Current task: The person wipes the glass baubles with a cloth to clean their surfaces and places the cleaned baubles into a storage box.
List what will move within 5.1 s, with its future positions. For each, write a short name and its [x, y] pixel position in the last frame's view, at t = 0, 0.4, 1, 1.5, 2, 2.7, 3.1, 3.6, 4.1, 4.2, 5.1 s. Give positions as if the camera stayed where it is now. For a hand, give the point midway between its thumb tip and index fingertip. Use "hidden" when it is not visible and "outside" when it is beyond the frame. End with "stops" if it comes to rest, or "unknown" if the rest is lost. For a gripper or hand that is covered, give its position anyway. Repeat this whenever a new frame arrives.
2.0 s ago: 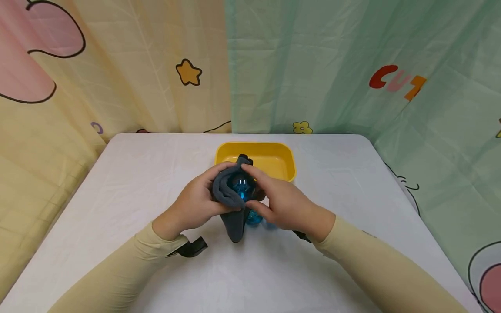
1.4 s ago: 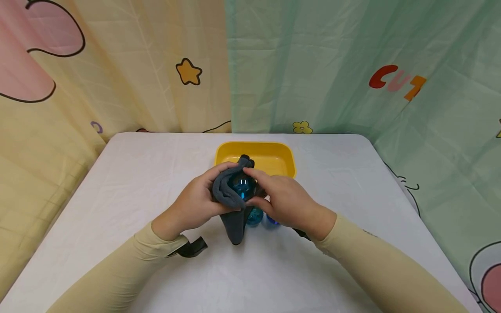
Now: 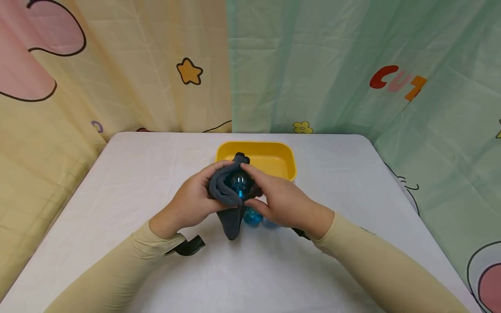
dark gray cloth: [224, 193] [223, 193] [214, 190] [191, 187] [189, 190] [193, 191] [195, 191] [197, 193] [198, 193] [199, 193] [207, 196]
teal glass bauble: [240, 183] [238, 184] [232, 174] [241, 155] [234, 154] [237, 163] [237, 163] [237, 163] [239, 162] [243, 158] [243, 158]
left hand: [233, 183] [232, 184] [215, 176] [191, 177] [187, 180] [190, 183] [193, 184] [195, 185] [198, 185] [198, 185] [206, 189]
right hand: [240, 186] [238, 187] [239, 173] [242, 156] [232, 155] [234, 162] [234, 162] [235, 162] [236, 157] [239, 157] [276, 217]

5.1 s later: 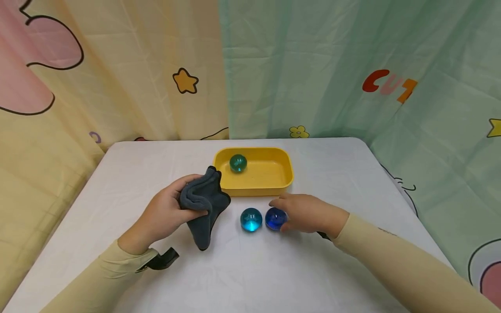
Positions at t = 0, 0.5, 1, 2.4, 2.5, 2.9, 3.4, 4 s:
dark gray cloth: [204, 203] [206, 205] [208, 205] [224, 207] stops
dark blue glass bauble: [276, 219] [276, 217] [274, 207] [243, 197] stops
left hand: [203, 195] [205, 196] [207, 196] [230, 197] [231, 197] [233, 198] stops
right hand: [274, 221] [274, 220] [273, 213] [240, 200] stops

